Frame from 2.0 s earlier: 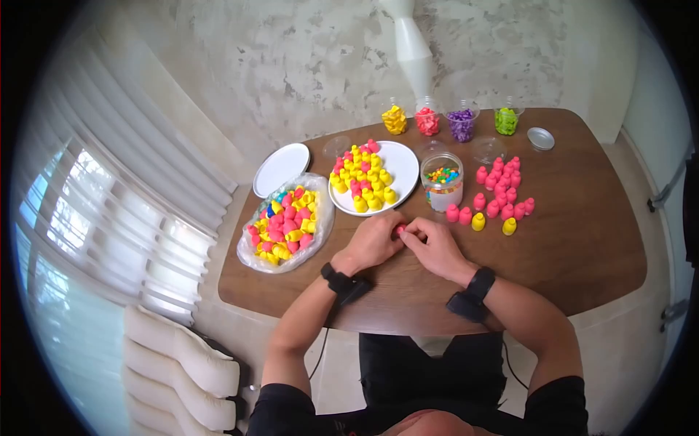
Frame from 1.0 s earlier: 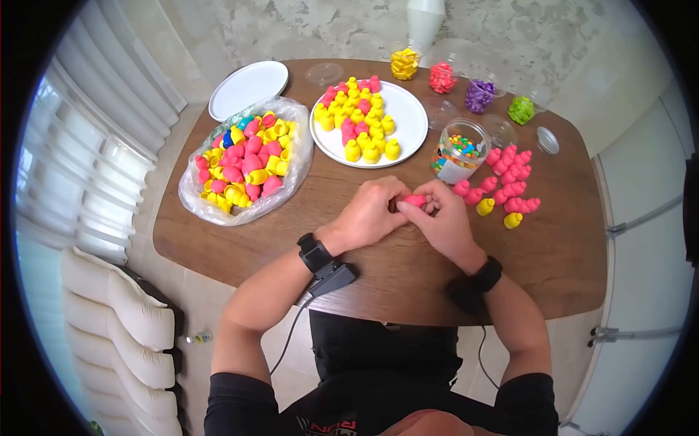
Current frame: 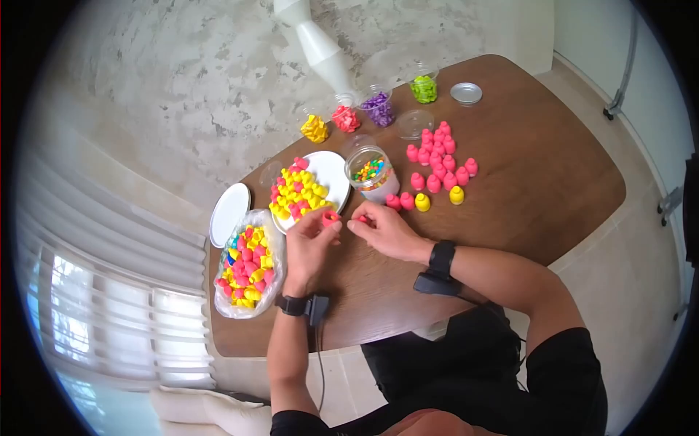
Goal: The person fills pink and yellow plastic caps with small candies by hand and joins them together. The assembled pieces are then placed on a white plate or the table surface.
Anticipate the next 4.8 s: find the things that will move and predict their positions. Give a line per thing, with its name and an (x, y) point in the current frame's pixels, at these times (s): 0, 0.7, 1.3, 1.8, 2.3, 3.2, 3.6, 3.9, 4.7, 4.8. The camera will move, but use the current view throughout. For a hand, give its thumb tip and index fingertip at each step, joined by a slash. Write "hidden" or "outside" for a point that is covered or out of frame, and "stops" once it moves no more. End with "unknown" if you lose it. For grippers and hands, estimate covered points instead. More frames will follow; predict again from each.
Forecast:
pink plastic capsule: (330, 219) (334, 168) (357, 227) (358, 223) (358, 239) (388, 205) (403, 184) stops
pink plastic capsule: (393, 202) (393, 202) (393, 202) (393, 202) (393, 202) (393, 202) (407, 173) stops
left hand: (338, 224)/(332, 208) (346, 170)/(342, 166) (341, 223)/(347, 229) (346, 227)/(351, 222) (361, 246)/(360, 235) (384, 229)/(389, 214) (414, 223)/(411, 195) (413, 221)/(411, 194) (302, 163)/(298, 158) (301, 164)/(299, 160)
right hand: (351, 224)/(357, 223) (353, 226)/(358, 217) (347, 233)/(352, 225) (348, 229)/(353, 225) (350, 234)/(355, 227) (359, 285)/(369, 283) (357, 283)/(369, 281) (357, 282)/(370, 282) (347, 267)/(359, 272) (347, 266)/(360, 271)

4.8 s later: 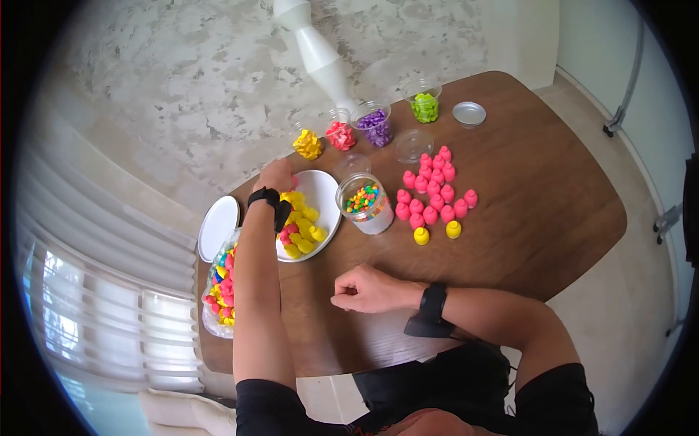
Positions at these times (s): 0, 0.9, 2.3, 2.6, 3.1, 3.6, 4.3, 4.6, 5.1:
pink plastic capsule: (293, 180) (344, 261) (351, 257) (326, 249) (348, 191) (326, 239) (352, 260) (346, 257) (338, 268)
left hand: (292, 183)/(291, 177) (352, 274)/(338, 246) (350, 269)/(350, 255) (328, 257)/(323, 246) (354, 198)/(348, 177) (334, 248)/(325, 230) (343, 273)/(334, 254) (340, 271)/(336, 254) (346, 282)/(345, 268)
right hand: (336, 301)/(349, 305) (335, 270)/(345, 260) (342, 248)/(346, 258) (338, 253)/(345, 260) (338, 266)/(350, 266) (345, 253)/(347, 249) (340, 266)/(343, 261) (334, 270)/(341, 263) (337, 282)/(353, 281)

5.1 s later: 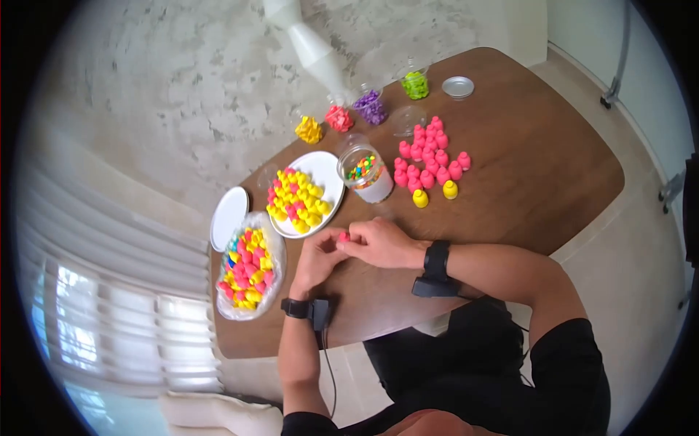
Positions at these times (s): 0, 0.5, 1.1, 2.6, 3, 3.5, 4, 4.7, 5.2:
pink plastic capsule: (344, 237) (355, 230) (402, 198) stops
yellow plastic capsule: hidden hidden hidden (340, 235) (354, 239) (352, 239) (315, 206) (331, 174) (349, 225)
small yellow lid: hidden hidden hidden hidden (357, 233) (352, 229) (353, 222) stops
left hand: (352, 249)/(350, 236) (358, 240)/(358, 224) (258, 193)/(259, 192) (348, 241)/(342, 215) (357, 244)/(343, 220) (356, 247)/(349, 235) (322, 210)/(318, 193) (340, 183)/(333, 170) (352, 234)/(348, 221)
right hand: (342, 246)/(358, 246) (354, 292)/(371, 279) (353, 283)/(366, 277) (342, 229)/(351, 233) (346, 240)/(357, 233) (347, 224)/(349, 224) (344, 229)/(354, 229) (345, 223)/(356, 226) (345, 225)/(351, 223)

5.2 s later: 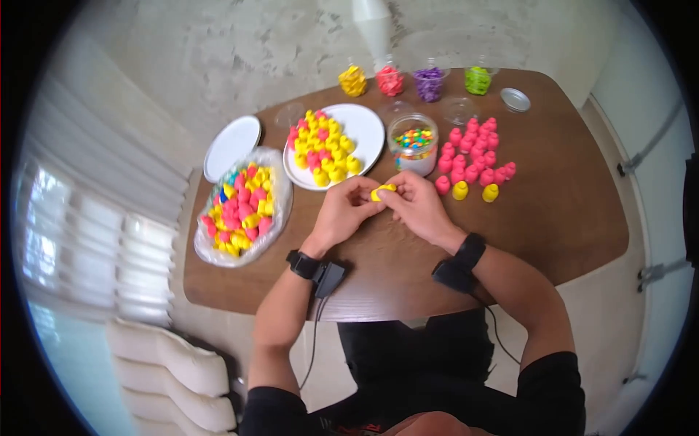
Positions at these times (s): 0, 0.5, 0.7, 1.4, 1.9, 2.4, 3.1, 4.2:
yellow plastic capsule: (380, 194) (383, 196) (381, 195) (371, 198) (414, 186) (428, 182) hidden (437, 172)
yellow plastic capsule: hidden hidden hidden hidden hidden hidden (283, 152) (379, 208)
left hand: (381, 204)/(380, 189) (385, 205)/(378, 192) (384, 206)/(378, 192) (375, 210)/(367, 188) (377, 197)/(382, 191) (294, 174)/(283, 153) (289, 155)/(279, 149) (385, 215)/(375, 206)
right hand: (380, 193)/(386, 193) (381, 192)/(390, 195) (381, 184)/(386, 195) (368, 250)/(384, 249) (371, 247)/(381, 247) (386, 201)/(396, 181) (414, 171)/(412, 178) (379, 207)/(386, 206)

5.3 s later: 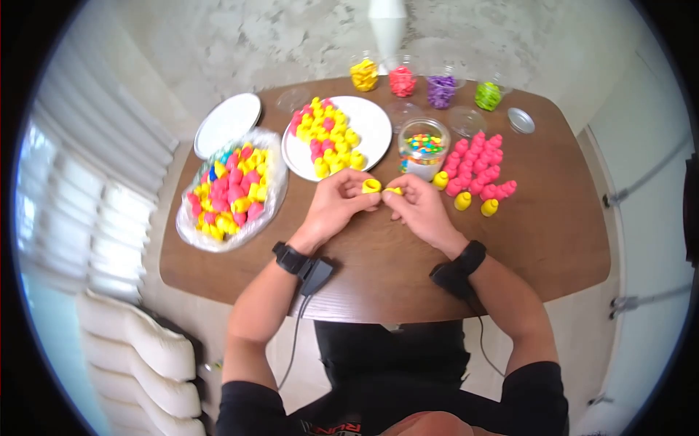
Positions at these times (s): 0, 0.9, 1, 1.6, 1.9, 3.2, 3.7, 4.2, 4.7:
yellow plastic capsule: (371, 186) (405, 133) (398, 137) (383, 196) (384, 195) (396, 195) (419, 188) (446, 198) (446, 198)
left hand: (375, 195)/(373, 180) (411, 140)/(405, 129) (404, 146)/(399, 137) (385, 205)/(383, 195) (386, 203)/(382, 196) (374, 187)/(383, 189) (412, 176)/(412, 185) (435, 189)/(433, 180) (323, 175)/(309, 170)
right hand: (385, 195)/(387, 191) (389, 199)/(396, 202) (391, 195)/(396, 201) (387, 192)/(389, 195) (392, 188)/(388, 193) (371, 236)/(379, 239) (376, 246)/(374, 245) (377, 241)/(376, 242) (377, 238)/(377, 237)

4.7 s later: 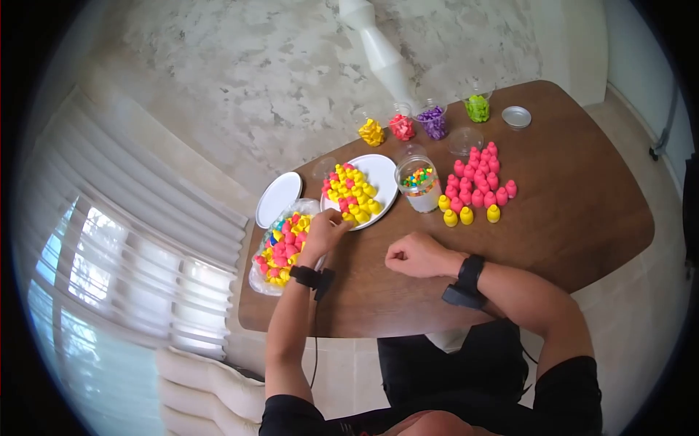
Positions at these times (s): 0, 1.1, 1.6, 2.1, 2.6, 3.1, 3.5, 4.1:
yellow plastic capsule: (347, 220) (396, 236) (394, 235) (387, 228) (396, 170) (382, 200) (393, 232) (392, 233)
left hand: (351, 224)/(340, 223) (401, 243)/(396, 237) (398, 244)/(398, 234) (389, 236)/(389, 222) (402, 175)/(397, 168) (386, 207)/(382, 195) (397, 240)/(396, 228) (395, 243)/(389, 236)
right hand: (390, 263)/(394, 263) (390, 231)/(398, 231) (397, 220)/(397, 228) (398, 221)/(398, 224) (391, 229)/(397, 231) (395, 223)/(399, 222) (388, 227)/(398, 228) (390, 233)/(394, 233)

